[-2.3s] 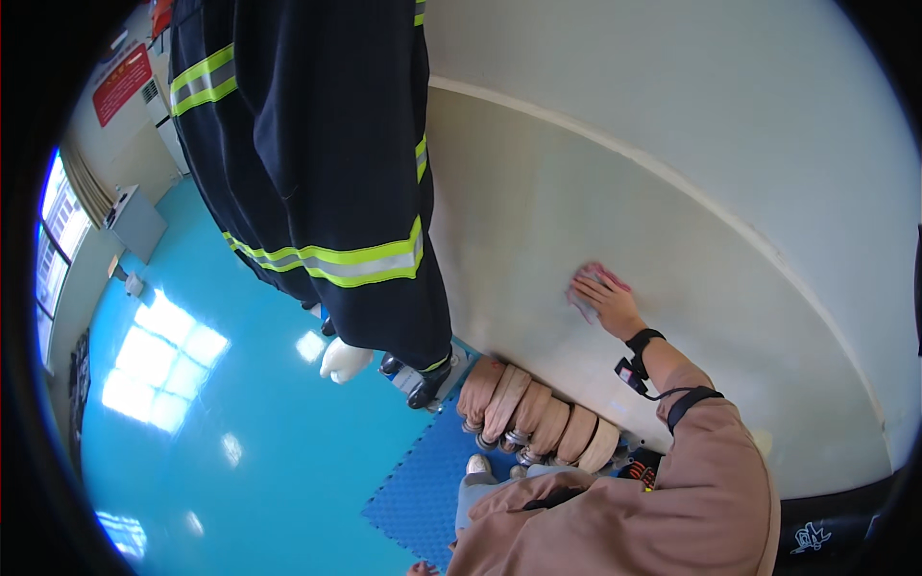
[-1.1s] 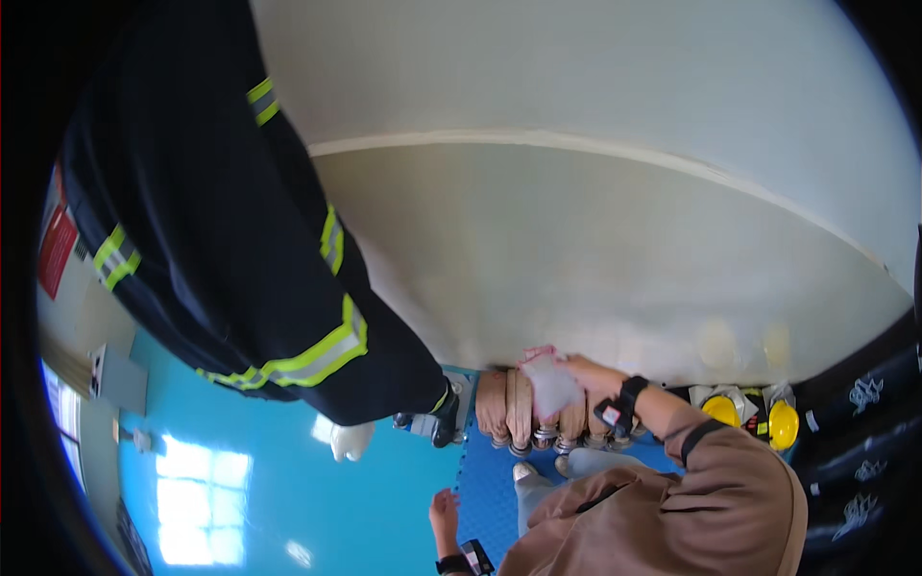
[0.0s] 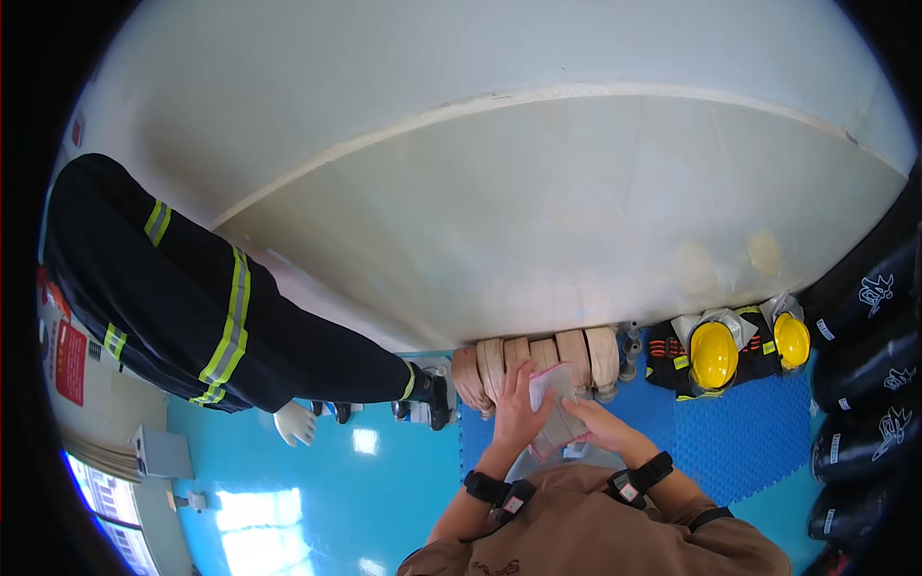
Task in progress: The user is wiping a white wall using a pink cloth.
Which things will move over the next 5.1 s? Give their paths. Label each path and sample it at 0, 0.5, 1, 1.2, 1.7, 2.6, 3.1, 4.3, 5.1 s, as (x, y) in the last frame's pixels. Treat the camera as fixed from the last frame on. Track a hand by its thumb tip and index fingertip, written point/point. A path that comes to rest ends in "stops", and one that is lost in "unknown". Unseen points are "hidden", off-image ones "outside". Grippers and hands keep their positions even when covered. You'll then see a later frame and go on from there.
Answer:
pink and grey cloth: (553, 406) (537, 393) (333, 196) (314, 186) (577, 156) (412, 222) (587, 209) (611, 111) (620, 145)
left hand: (550, 393)/(542, 370) (515, 372)/(544, 374) (348, 199)/(313, 193) (351, 178)/(312, 177) (599, 170)/(605, 140) (429, 218)/(397, 213) (592, 226)/(617, 213) (639, 134)/(630, 102) (645, 166)/(649, 139)
right hand: (566, 401)/(548, 408) (543, 383)/(525, 399) (620, 378)/(601, 379) (655, 409)/(637, 404) (669, 421)/(653, 415) (663, 481)/(647, 477) (657, 456)/(641, 454) (718, 430)/(703, 428) (764, 405)/(749, 405)

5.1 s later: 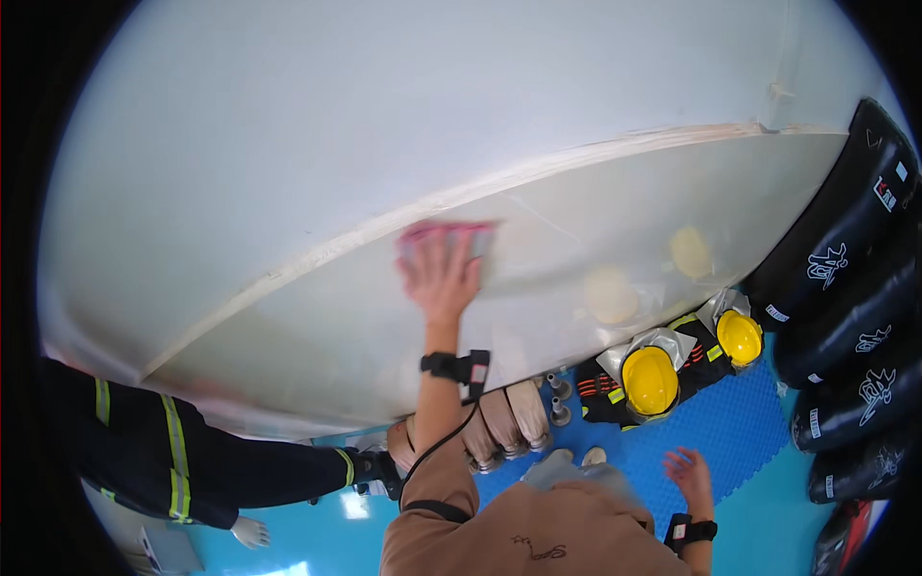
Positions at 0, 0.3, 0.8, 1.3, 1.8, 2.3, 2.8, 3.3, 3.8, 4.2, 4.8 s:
pink and grey cloth: (447, 243) (283, 355) (448, 266) (535, 279) (346, 352) (538, 279) (468, 260) (365, 269) (636, 178) (699, 178) (458, 280)
left hand: (486, 255)/(478, 228) (297, 334)/(265, 346) (480, 272)/(452, 260) (545, 288)/(560, 265) (347, 344)/(317, 355) (558, 290)/(557, 268) (488, 276)/(479, 253) (378, 265)/(326, 263) (651, 193)/(657, 162) (703, 194)/(719, 171) (467, 276)/(429, 267)
right hand: (695, 449)/(680, 449) (675, 449)/(660, 449) (673, 454)/(658, 454) (678, 473)/(664, 469) (666, 473)/(651, 472) (680, 480)/(666, 477) (675, 487)/(661, 485) (670, 475)/(655, 474) (722, 451)/(707, 450) (758, 442)/(745, 442) (755, 439)/(743, 440)

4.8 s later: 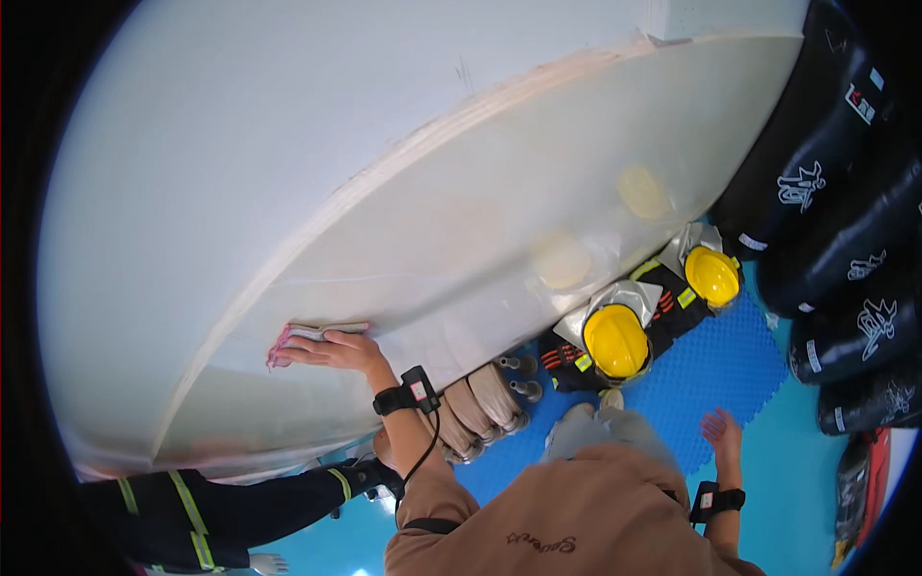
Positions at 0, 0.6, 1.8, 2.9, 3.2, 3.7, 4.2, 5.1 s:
pink and grey cloth: (316, 340) (553, 194) (390, 252) (705, 49) (667, 69) (510, 203) (694, 103) (547, 211)
left hand: (324, 333)/(286, 337) (567, 203)/(574, 176) (414, 239)/(349, 253) (714, 69)/(715, 44) (677, 95)/(677, 64) (523, 189)/(481, 213) (698, 115)/(696, 92) (563, 203)/(524, 211)
right hand: (728, 413)/(716, 410) (727, 457)/(715, 453) (734, 405)/(720, 405) (818, 327)/(806, 332) (829, 324)/(817, 328) (814, 341)/(804, 345) (823, 368)/(813, 373) (829, 353)/(813, 364)

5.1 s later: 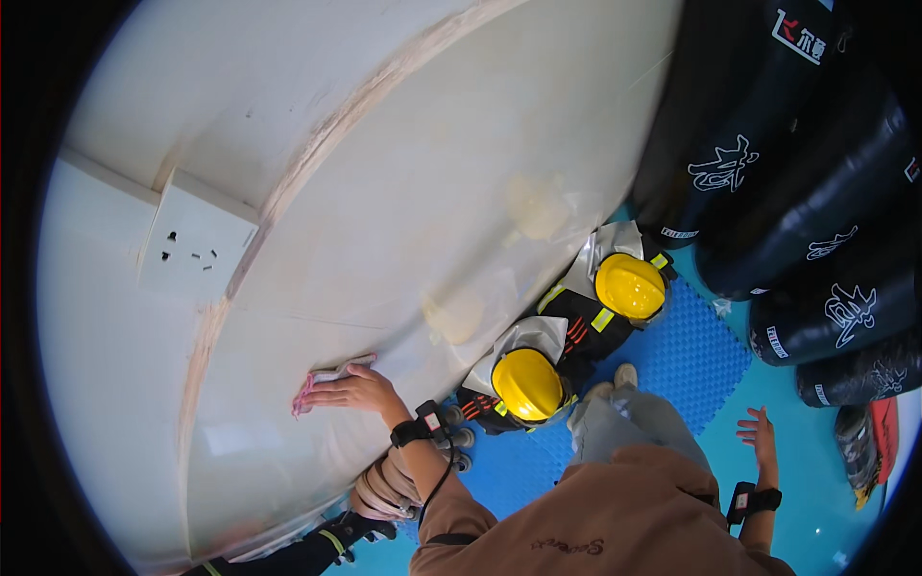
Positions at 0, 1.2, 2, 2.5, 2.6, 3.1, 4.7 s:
pink and grey cloth: (330, 380) (313, 326) (560, 14) (629, 23) (610, 36) (394, 279) (497, 211)
left hand: (346, 363)/(309, 390) (340, 304)/(286, 329) (585, 30)/outside (640, 40)/(651, 12) (620, 52)/(627, 21) (402, 249)/(361, 287) (511, 228)/(518, 193)
right hand: (766, 406)/(750, 410) (750, 380)/(731, 379) (798, 289)/(778, 296) (803, 276)/(785, 284) (802, 271)/(785, 280) (794, 274)/(777, 285) (798, 280)/(783, 292)

